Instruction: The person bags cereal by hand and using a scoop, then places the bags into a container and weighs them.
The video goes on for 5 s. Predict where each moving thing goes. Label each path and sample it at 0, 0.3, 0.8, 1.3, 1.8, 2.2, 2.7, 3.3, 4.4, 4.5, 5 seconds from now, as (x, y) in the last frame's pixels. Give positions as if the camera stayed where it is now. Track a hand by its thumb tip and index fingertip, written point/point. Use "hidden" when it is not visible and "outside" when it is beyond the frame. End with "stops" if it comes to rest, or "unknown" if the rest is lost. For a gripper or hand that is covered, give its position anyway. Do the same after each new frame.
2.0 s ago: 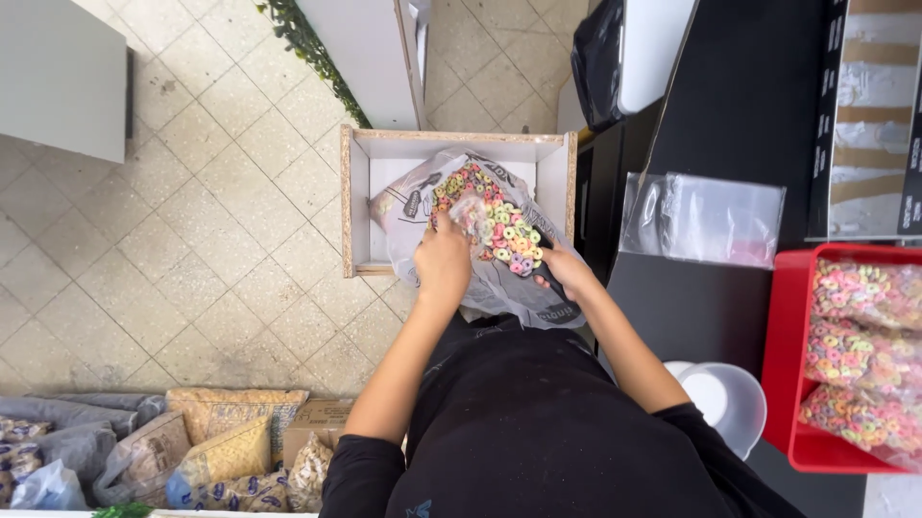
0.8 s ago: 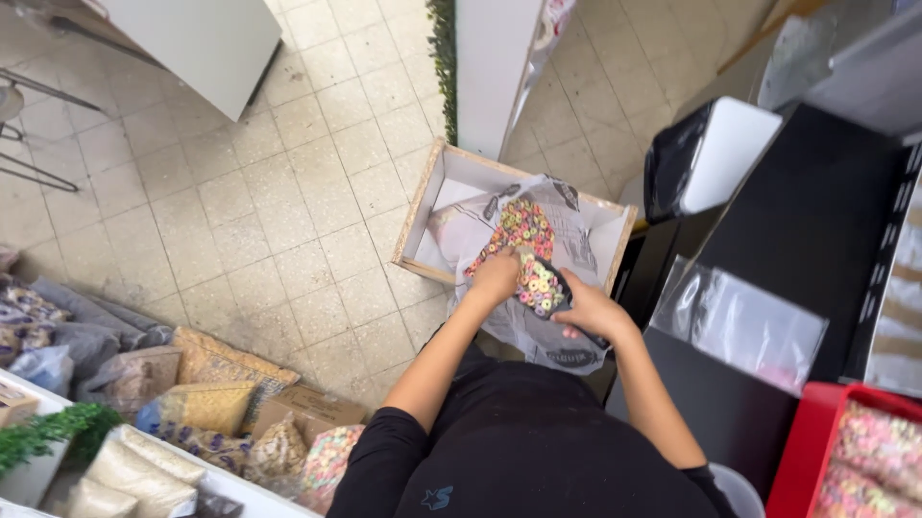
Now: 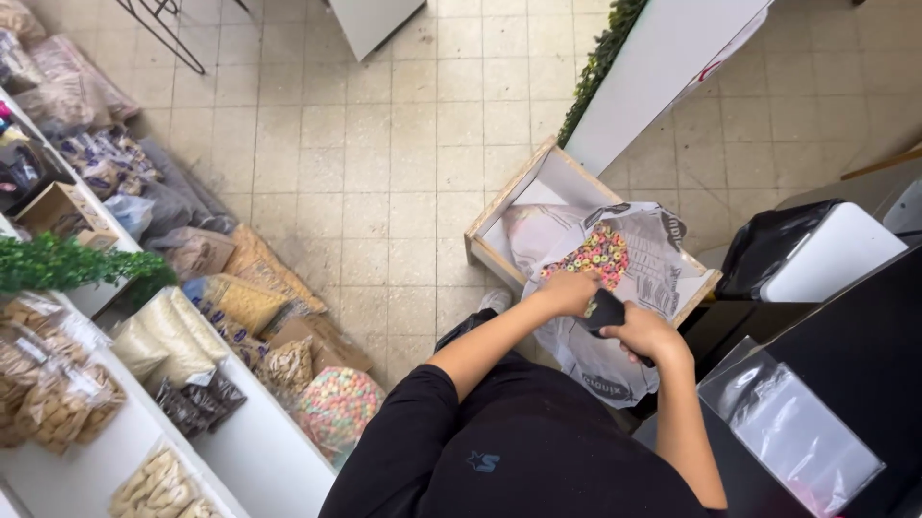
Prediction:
black plastic scoop: (604, 311) (605, 314) (607, 322) (622, 327) (665, 332) (624, 277) (625, 278) (631, 251) (575, 272) (570, 276) (606, 266)
left hand: (586, 304)/(596, 290) (582, 314)/(594, 296) (586, 306)/(595, 299) (586, 306)/(596, 305) (567, 287)/(593, 284) (584, 297)/(612, 299) (558, 319)/(563, 324) (561, 302)/(566, 298) (562, 307)/(577, 298) (563, 303)/(579, 292) (561, 309)/(576, 300)
right hand: (602, 334)/(620, 321) (602, 334)/(622, 326) (603, 343)/(624, 331) (626, 354)/(642, 328) (661, 371)/(689, 340) (600, 310)/(632, 276) (623, 323)/(635, 284) (615, 274)/(640, 256) (570, 277)/(568, 278) (563, 275)/(561, 279) (611, 267)/(607, 263)

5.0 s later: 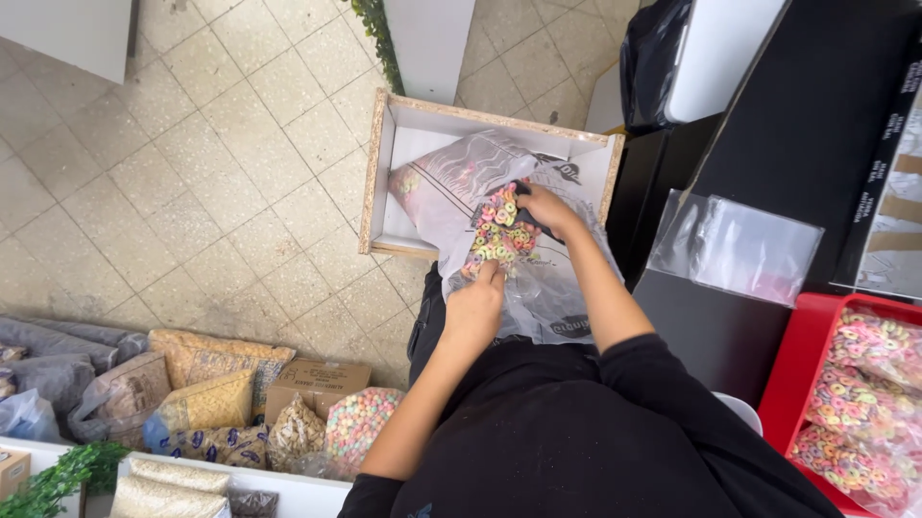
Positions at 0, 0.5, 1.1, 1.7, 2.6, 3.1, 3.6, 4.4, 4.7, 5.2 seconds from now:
black plastic scoop: (511, 209) (539, 236) (543, 259) (538, 255) (564, 238) (521, 227) (509, 221) stops
small clear bag of cereal: (498, 252) (499, 237) (516, 247) (516, 249) (528, 260) (521, 268) (534, 276) (549, 283) (567, 292) (559, 295)
left hand: (490, 297)/(499, 276) (489, 268)/(488, 256) (508, 259)/(515, 222) (505, 262)/(517, 227) (500, 273)/(522, 233) (508, 295)/(537, 251) (502, 283)/(536, 249) (551, 321)/(543, 252) (562, 332)/(556, 257) (570, 345)/(553, 261)
right hand: (516, 204)/(511, 197) (567, 265)/(565, 240) (581, 299)/(568, 269) (588, 309)/(569, 268) (603, 301)/(590, 263) (549, 274)/(542, 260) (561, 270)/(565, 291) (633, 288)/(609, 296) (556, 338)/(556, 255) (540, 305)/(550, 236)

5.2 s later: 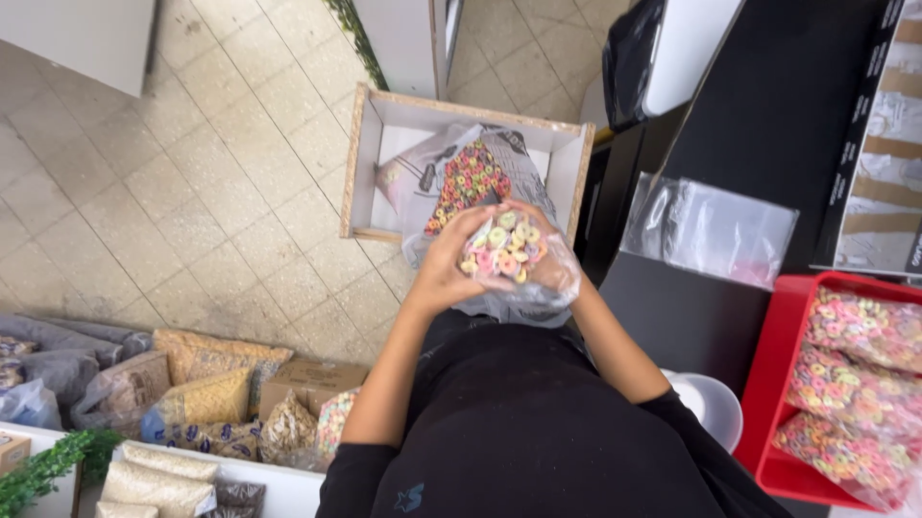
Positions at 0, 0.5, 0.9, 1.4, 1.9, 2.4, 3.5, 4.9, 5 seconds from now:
small clear bag of cereal: (510, 252) (500, 240) (516, 242) (530, 267) (633, 362) (754, 499) (705, 450) (703, 430) (706, 429)
left hand: (512, 292)/(493, 209) (460, 242)/(459, 200) (480, 251)/(500, 243) (519, 276)/(542, 262) (615, 350)/(654, 349) (756, 476)/(789, 495) (693, 441)/(733, 449) (628, 408)/(647, 422) (627, 406)/(644, 420)
right hand: (498, 267)/(509, 204) (503, 271)/(515, 203) (507, 271)/(528, 207) (570, 293)/(572, 272) (638, 380)/(635, 405) outside (717, 483)/(724, 477) (679, 429)/(732, 446) (689, 427)/(725, 443)

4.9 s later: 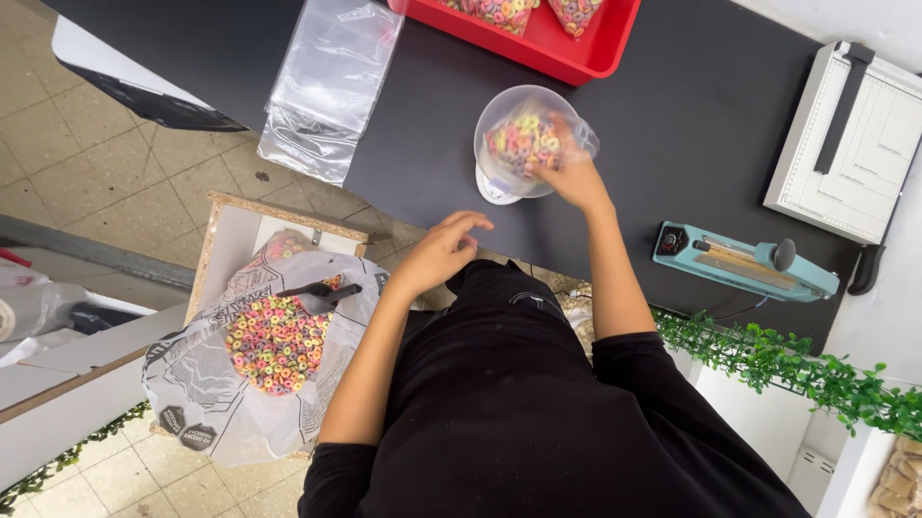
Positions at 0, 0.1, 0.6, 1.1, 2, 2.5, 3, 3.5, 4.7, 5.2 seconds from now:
small clear bag of cereal: (529, 141) (530, 134) (523, 140) (516, 152) (530, 142) (530, 130) (525, 140) (537, 136) (547, 129) (547, 129)
left hand: (470, 249)/(491, 226) (467, 251)/(487, 230) (415, 285)/(431, 262) (410, 294)/(425, 272) (409, 290)/(422, 267) (413, 289)/(426, 268) (409, 284)/(421, 261) (407, 283)/(419, 262) (385, 292)/(395, 264) (244, 431)/(218, 420)
right hand: (524, 167)/(550, 112) (525, 154)/(549, 115) (514, 170)/(549, 107) (505, 181)/(547, 113) (514, 177)/(542, 102) (511, 164)/(532, 129) (532, 161)/(563, 116) (550, 165)/(575, 125) (568, 211)/(567, 205) (395, 318)/(387, 315)

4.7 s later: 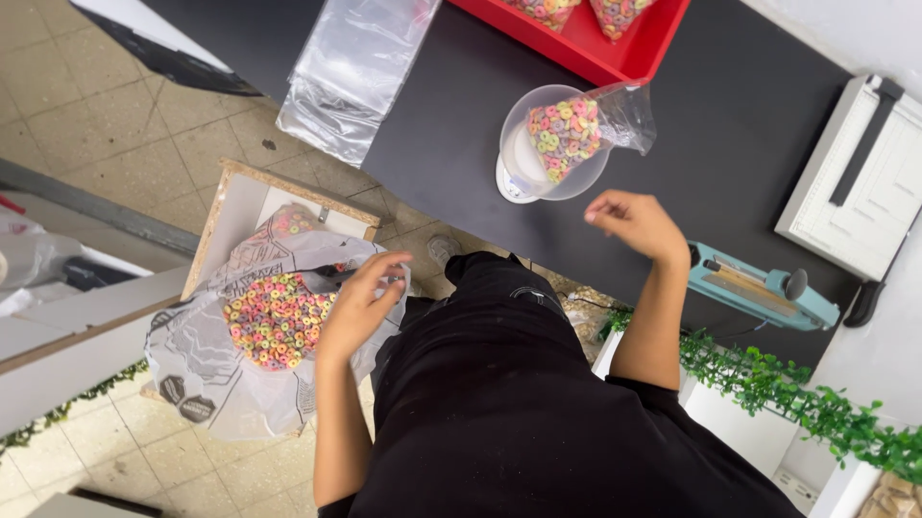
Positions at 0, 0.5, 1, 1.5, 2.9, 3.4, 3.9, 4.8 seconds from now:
black plastic scoop: (323, 278) (323, 278) (312, 286) (260, 287) (307, 337) (308, 336) (297, 322) (527, 222)
left hand: (400, 285)/(412, 257) (245, 413)/(220, 400) (308, 434)/(265, 429) (292, 422)/(248, 413) (299, 446)/(249, 429) (299, 446)/(251, 425) (300, 446)/(259, 425) (384, 315)/(382, 285)
right hand: (588, 219)/(588, 213) (404, 311)/(396, 306) (329, 292)/(314, 263) (282, 288)/(267, 274) (327, 336)/(331, 332) (335, 331)/(335, 325) (338, 332)/(315, 303) (567, 267)/(573, 207)

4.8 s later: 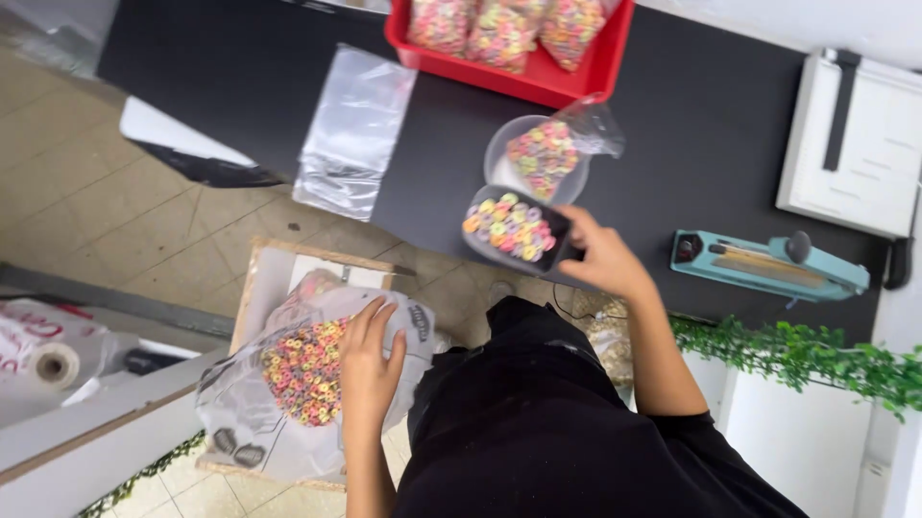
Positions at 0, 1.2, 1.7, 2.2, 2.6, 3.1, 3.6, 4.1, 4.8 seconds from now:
black plastic scoop: (516, 230) (638, 135) (615, 130) (635, 147) (640, 157) (650, 177) (641, 169) (662, 135) (669, 131)
left hand: (400, 333)/(394, 306) (579, 181)/(581, 183) (578, 178)/(575, 178) (572, 173)/(573, 169) (533, 160)/(543, 141) (457, 217)/(462, 202) (427, 246)/(433, 234) (423, 257)/(429, 243) (427, 256)/(435, 242)
right hand: (562, 265)/(555, 209) (690, 160)/(671, 107) (667, 153)/(647, 100) (675, 189)/(679, 132) (670, 201)/(680, 148) (664, 223)/(686, 177) (661, 214)/(673, 164) (705, 173)/(697, 120) (691, 180)/(704, 131)

